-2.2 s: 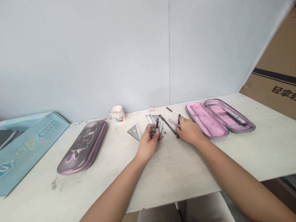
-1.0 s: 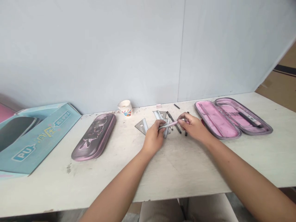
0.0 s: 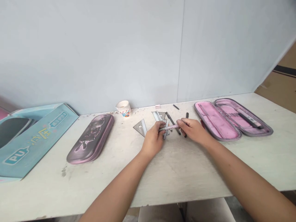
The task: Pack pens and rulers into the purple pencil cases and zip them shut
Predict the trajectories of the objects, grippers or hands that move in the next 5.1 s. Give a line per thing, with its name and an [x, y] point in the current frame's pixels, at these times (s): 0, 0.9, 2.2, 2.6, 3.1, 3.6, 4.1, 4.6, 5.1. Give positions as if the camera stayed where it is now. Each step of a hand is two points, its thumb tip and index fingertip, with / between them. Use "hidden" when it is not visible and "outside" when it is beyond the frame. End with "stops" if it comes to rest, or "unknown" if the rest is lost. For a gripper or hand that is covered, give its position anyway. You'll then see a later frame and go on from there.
pink pen: [171, 127] [171, 126] [187, 119] [182, 122] [179, 116] [242, 95] [239, 113] [239, 115] [240, 117]
left hand: [163, 131]/[166, 125] [163, 131]/[165, 125] [164, 124]/[164, 132] [175, 135]/[173, 136] [176, 123]/[178, 136] [241, 115]/[238, 115] [249, 127]/[243, 122] [183, 120]/[181, 118] [167, 112]/[168, 110]
right hand: [178, 123]/[179, 129] [178, 122]/[180, 130] [182, 123]/[185, 117] [186, 113]/[191, 112] [178, 116]/[175, 123] [241, 99]/[234, 104] [239, 113]/[244, 112] [224, 111]/[225, 110] [174, 107]/[176, 107]

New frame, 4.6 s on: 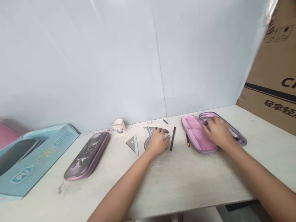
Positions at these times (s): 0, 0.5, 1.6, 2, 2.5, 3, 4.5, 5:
red pencil: [188, 140] [188, 140] [188, 140] [187, 138] [185, 136] [160, 134] [166, 133] [162, 139]
small pale pink sharpener: [149, 122] [149, 122] [149, 122] [149, 122] [149, 122] [149, 122] [150, 132] [147, 141]
left hand: [169, 136]/[168, 133] [157, 129]/[158, 126] [220, 126]/[218, 130] [200, 122]/[199, 122] [184, 142]/[182, 141] [161, 141]/[163, 144] [152, 133]/[150, 131] [150, 145]/[150, 140]
right hand: [204, 125]/[207, 124] [164, 123]/[166, 122] [221, 131]/[220, 130] [225, 132]/[227, 133] [216, 136]/[217, 136] [161, 137]/[161, 139] [171, 136]/[167, 134] [168, 140]/[164, 139]

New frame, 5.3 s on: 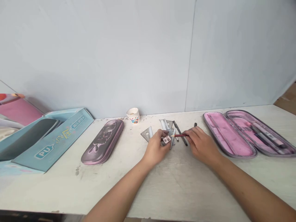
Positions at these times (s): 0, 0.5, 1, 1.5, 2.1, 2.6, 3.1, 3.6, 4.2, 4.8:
red pencil: [182, 135] [182, 136] [179, 143] [179, 144] [179, 142] [179, 141] [180, 141] [184, 136] stops
small pale pink sharpener: [166, 139] [167, 139] [171, 143] [171, 142] [172, 141] [172, 139] [171, 137] [164, 134] stops
left hand: [170, 142]/[168, 140] [170, 143]/[169, 140] [173, 141]/[174, 147] [176, 144]/[175, 143] [179, 143]/[176, 143] [177, 139]/[175, 141] [177, 140]/[175, 140] [171, 135]/[169, 136] stops
right hand: [188, 138]/[184, 135] [191, 139]/[184, 136] [187, 144]/[182, 143] [183, 146]/[184, 151] [181, 145]/[183, 151] [182, 144]/[179, 145] [180, 143]/[180, 142] [187, 139]/[184, 141] [184, 142]/[176, 131] [185, 140]/[177, 129]

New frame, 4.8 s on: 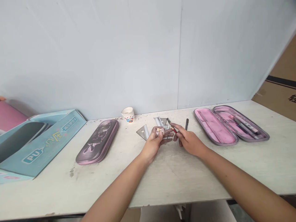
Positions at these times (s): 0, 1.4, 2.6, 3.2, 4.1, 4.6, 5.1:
red pencil: [175, 130] [237, 127] stops
small pale pink sharpener: [160, 131] [158, 124] [121, 122] [111, 118] [177, 106] [224, 104] [231, 97]
left hand: [164, 131]/[164, 131] [164, 124]/[160, 126] [118, 123]/[118, 121] [110, 118]/[115, 117] [180, 108]/[180, 107] [224, 105]/[225, 104] [231, 98]/[231, 97]
right hand: [178, 134]/[170, 125] [190, 116]/[190, 115] [129, 126]/[128, 124] [133, 115]/[133, 113] [183, 108]/[182, 107] [244, 99]/[239, 98] [236, 100]/[233, 97]

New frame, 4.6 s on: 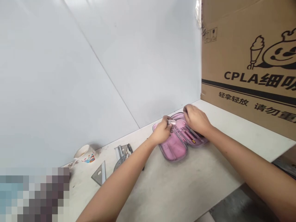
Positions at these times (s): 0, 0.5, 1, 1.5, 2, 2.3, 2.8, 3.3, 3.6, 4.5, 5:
small pale pink sharpener: [172, 122] [181, 110] [181, 116] [181, 121] stops
short wooden pencil: [131, 168] [131, 168] [131, 168] [131, 168] [127, 159] [124, 153] [186, 131] [192, 128] [192, 131] hidden hidden
black pen: [146, 161] [146, 161] [146, 161] [146, 161] [146, 161] [146, 161] [146, 161] [146, 161] [146, 161] [133, 159] [140, 174]
left hand: [172, 124]/[173, 122] [181, 111]/[180, 109] [173, 118]/[174, 115] [142, 140]/[145, 137] [122, 168]/[125, 166] [131, 156]/[133, 160] [184, 139]/[186, 137] [192, 140]/[192, 136] [165, 149]/[167, 144] [111, 191]/[114, 173] [135, 182]/[138, 173]
right hand: [185, 113]/[184, 111] [184, 112]/[183, 109] [182, 111]/[180, 111] [147, 141]/[148, 138] [129, 171]/[134, 164] [135, 162]/[135, 158] [188, 135]/[189, 132] [199, 132]/[201, 130] [197, 133]/[200, 131] [143, 162]/[147, 157] [147, 169]/[146, 167]

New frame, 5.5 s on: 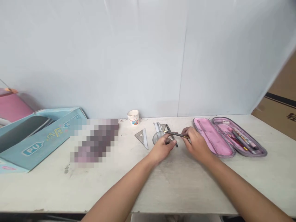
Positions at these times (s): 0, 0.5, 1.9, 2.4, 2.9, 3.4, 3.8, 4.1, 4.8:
black pen: [177, 134] [180, 135] [196, 136] [236, 131] [235, 132] [235, 136] [235, 136] hidden hidden
black pen with clip: [172, 136] [172, 136] [172, 136] [172, 136] [171, 135] [170, 135] [184, 127] [218, 122] [235, 132]
left hand: [177, 142]/[177, 135] [170, 152]/[175, 134] [181, 126]/[183, 126] [236, 141]/[235, 136] [183, 136]/[184, 131] [169, 144]/[171, 140] [185, 143]/[189, 135] [219, 142]/[223, 132] [220, 142]/[218, 135]
right hand: [185, 138]/[184, 137] [191, 138]/[186, 135] [205, 136]/[200, 138] [243, 138]/[239, 133] [237, 139]/[234, 136] [173, 141]/[177, 139] [188, 137]/[190, 135] [222, 134]/[224, 133] [241, 140]/[243, 139]

